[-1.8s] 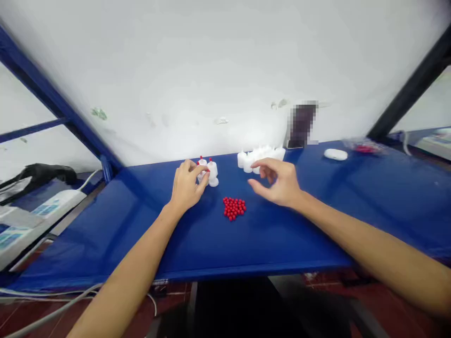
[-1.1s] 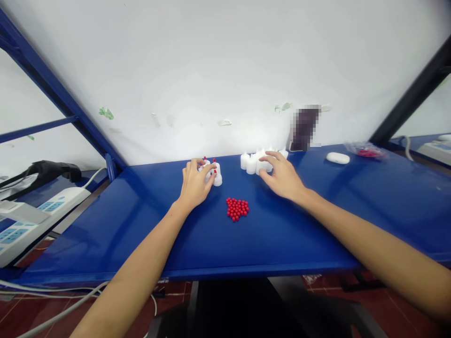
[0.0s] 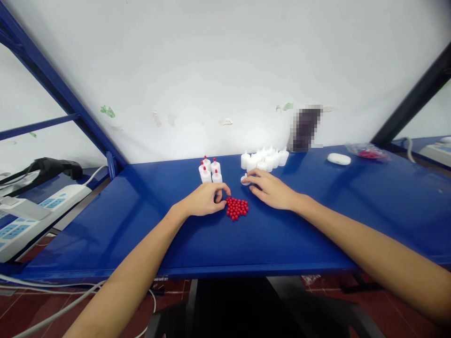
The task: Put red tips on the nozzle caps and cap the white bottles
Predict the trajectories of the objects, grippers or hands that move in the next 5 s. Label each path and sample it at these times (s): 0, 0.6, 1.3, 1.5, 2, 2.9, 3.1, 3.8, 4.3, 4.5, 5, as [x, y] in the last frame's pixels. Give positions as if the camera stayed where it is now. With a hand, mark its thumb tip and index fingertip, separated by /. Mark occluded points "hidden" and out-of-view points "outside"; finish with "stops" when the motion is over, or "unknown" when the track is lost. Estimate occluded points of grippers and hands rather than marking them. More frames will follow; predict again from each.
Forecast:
white nozzle cap: [245, 180] [248, 183] [241, 192] [240, 191] [235, 186] [227, 191] [218, 178] [214, 170] [216, 172] stops
small red tip: hidden [228, 194] [233, 183] [235, 182] [234, 179] [218, 171] [215, 169] [213, 164] [216, 168] stops
white nozzle cap: hidden hidden hidden hidden hidden hidden hidden hidden [260, 170] [260, 169] [249, 173]
left hand: [224, 204]/[230, 199] [229, 195]/[229, 195] [235, 183]/[234, 187] [235, 183]/[238, 183] [233, 188]/[240, 176] [227, 189]/[224, 190] [220, 179]/[216, 176] [218, 176]/[215, 162] [212, 173]/[215, 171] [203, 169]/[206, 171] [217, 183]/[218, 188]
right hand: [252, 187]/[241, 184] [251, 182]/[244, 184] [245, 192]/[237, 192] [245, 189]/[240, 189] [240, 191]/[237, 186] [244, 188]/[237, 182] [246, 183]/[241, 179] [243, 187]/[237, 184] [254, 177]/[255, 164] [255, 177]/[258, 164] [253, 178]/[244, 169]

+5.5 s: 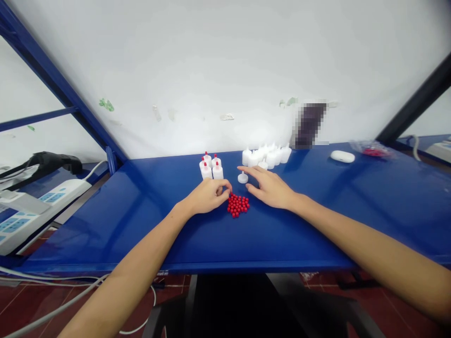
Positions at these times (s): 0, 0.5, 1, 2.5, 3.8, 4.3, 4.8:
white nozzle cap: [242, 177] [246, 181] [246, 184] [241, 187] [234, 185] [210, 186] hidden
small red tip: hidden [232, 194] [231, 183] [239, 178] [234, 176] [208, 178] [209, 178]
left hand: [229, 193]/[231, 196] [231, 194]/[232, 196] [232, 181]/[229, 187] [241, 179]/[236, 191] [237, 174]/[234, 180] [210, 185]/[209, 184] [222, 183]/[227, 183]
right hand: [249, 185]/[238, 168] [250, 184]/[242, 181] [246, 183]/[240, 185] [246, 189]/[233, 176] [237, 189]/[232, 171] [263, 169]/[260, 165] [265, 165]/[257, 158]

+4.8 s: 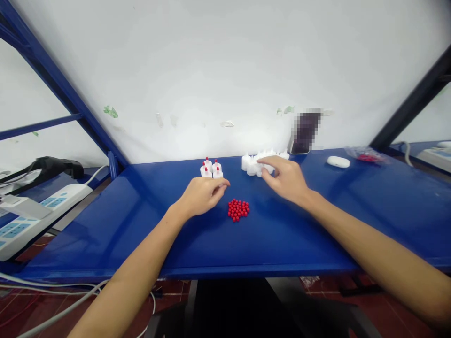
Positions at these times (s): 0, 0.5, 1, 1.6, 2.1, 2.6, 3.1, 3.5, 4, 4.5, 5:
white nozzle cap: [260, 169] [252, 175] [248, 183] [243, 192] [243, 195] [243, 198] [243, 199] [245, 204] [207, 177] [208, 182] [208, 183]
small red tip: hidden hidden [234, 188] [235, 183] [235, 185] [238, 187] [242, 188] [245, 193] [205, 173] [206, 176] [207, 180]
left hand: [223, 188]/[228, 188] [230, 198]/[238, 200] [233, 190]/[235, 189] [237, 184]/[236, 186] [236, 183]/[236, 188] [239, 186]/[238, 192] [246, 189]/[245, 196] [248, 192]/[243, 203] [207, 176]/[206, 176] [208, 180]/[209, 174] [225, 201]/[231, 200]
right hand: [264, 170]/[256, 163] [254, 175]/[253, 174] [249, 182]/[249, 181] [242, 193]/[243, 188] [246, 193]/[242, 194] [247, 198]/[232, 185] [246, 200]/[242, 192] [246, 203]/[247, 198] [264, 171]/[264, 177] [261, 179]/[258, 171] [261, 176]/[258, 169]

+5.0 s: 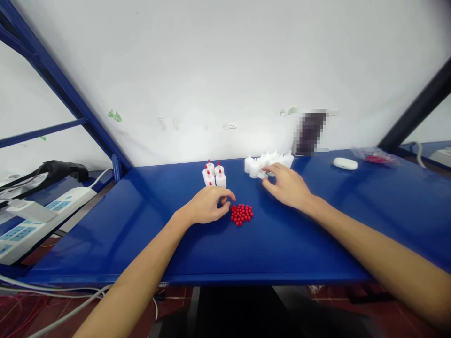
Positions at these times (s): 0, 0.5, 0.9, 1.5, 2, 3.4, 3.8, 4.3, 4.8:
white nozzle cap: [263, 174] [256, 183] [245, 201] [245, 202] [246, 206] [210, 181] stops
small red tip: hidden [233, 206] [236, 191] [239, 193] [242, 193] [208, 175] [209, 177] stops
white nozzle cap: hidden hidden hidden hidden hidden [255, 166] [255, 166] [258, 171] [252, 184]
left hand: [228, 204]/[235, 204] [229, 209]/[233, 208] [237, 191]/[236, 192] [242, 191]/[239, 195] [246, 197]/[242, 203] [211, 180]/[209, 180] [211, 183]/[210, 182] [231, 197]/[235, 197] [233, 207]/[238, 208]
right hand: [265, 178]/[262, 172] [259, 184]/[254, 181] [250, 202]/[241, 204] [250, 202]/[240, 202] [248, 207]/[242, 198] [260, 176]/[253, 164] [257, 175]/[252, 160] [263, 177]/[256, 168] [255, 185]/[248, 184]

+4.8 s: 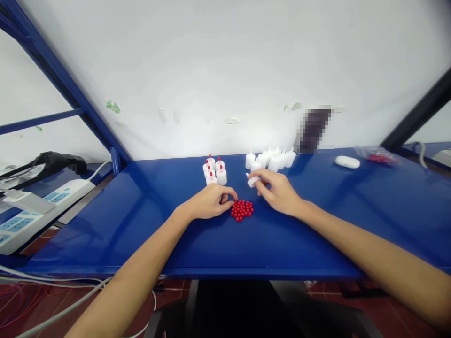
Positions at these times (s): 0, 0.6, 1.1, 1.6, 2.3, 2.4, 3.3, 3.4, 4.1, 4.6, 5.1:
white nozzle cap: [253, 180] [248, 192] [246, 197] [245, 199] [240, 193] [232, 185] [223, 184] [223, 184] [223, 184] hidden hidden
small red tip: [235, 201] [237, 186] [239, 185] [242, 187] [240, 183] [232, 177] [222, 179] stops
white nozzle cap: hidden hidden hidden hidden hidden hidden [255, 163] [254, 165] [253, 182] [249, 194] [246, 198]
small red tip: hidden hidden hidden hidden hidden hidden hidden hidden [240, 200] [238, 184] [242, 187]
left hand: [233, 203]/[238, 204] [239, 185]/[237, 188] [241, 184]/[239, 186] [244, 187]/[242, 191] [244, 184]/[242, 190] [236, 180]/[233, 183] [232, 195]/[230, 195] [229, 193]/[227, 193] [235, 202]/[243, 203] [239, 183]/[238, 186] [245, 186]/[243, 189]
right hand: [256, 181]/[248, 180] [253, 191]/[249, 193] [251, 197]/[246, 198] [248, 199]/[237, 185] [246, 194]/[237, 185] [245, 189]/[240, 169] [259, 174]/[253, 156] [259, 177]/[251, 161] [257, 183]/[249, 180] [253, 194]/[247, 197] [251, 199]/[236, 185]

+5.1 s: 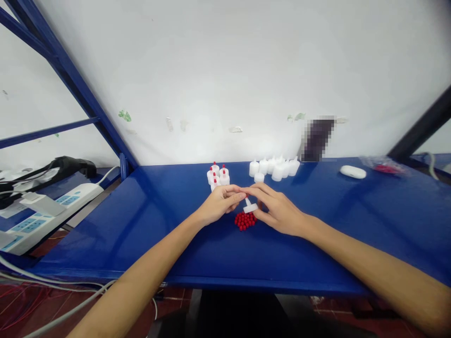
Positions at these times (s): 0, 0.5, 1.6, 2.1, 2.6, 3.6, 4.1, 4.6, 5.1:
white nozzle cap: [249, 207] [249, 211] [222, 183] [220, 184] [222, 185] [226, 187] hidden hidden hidden
small red tip: [246, 195] [249, 200] [222, 178] [219, 180] [222, 181] [227, 183] stops
white nozzle cap: [259, 177] [259, 177] [259, 177] [258, 178] [256, 183] [255, 197] [257, 204] [250, 209] [253, 207]
small red tip: hidden hidden hidden hidden hidden [242, 202] [243, 191] [246, 196] [249, 194]
white nozzle cap: hidden hidden [258, 182] [258, 182] [251, 191] stops
left hand: [248, 194]/[247, 197] [251, 199]/[248, 204] [225, 182]/[226, 180] [224, 182]/[225, 179] [235, 196]/[241, 194] [244, 203]/[245, 204] [246, 191]/[242, 192] [249, 195]/[247, 198] [249, 195]/[246, 205]
right hand: [254, 208]/[240, 193] [254, 211]/[247, 203] [265, 184]/[259, 176] [261, 188]/[255, 176] [256, 190]/[252, 182] [256, 196]/[252, 198] [256, 204]/[254, 204] [254, 207]/[239, 193] [253, 207]/[247, 197]

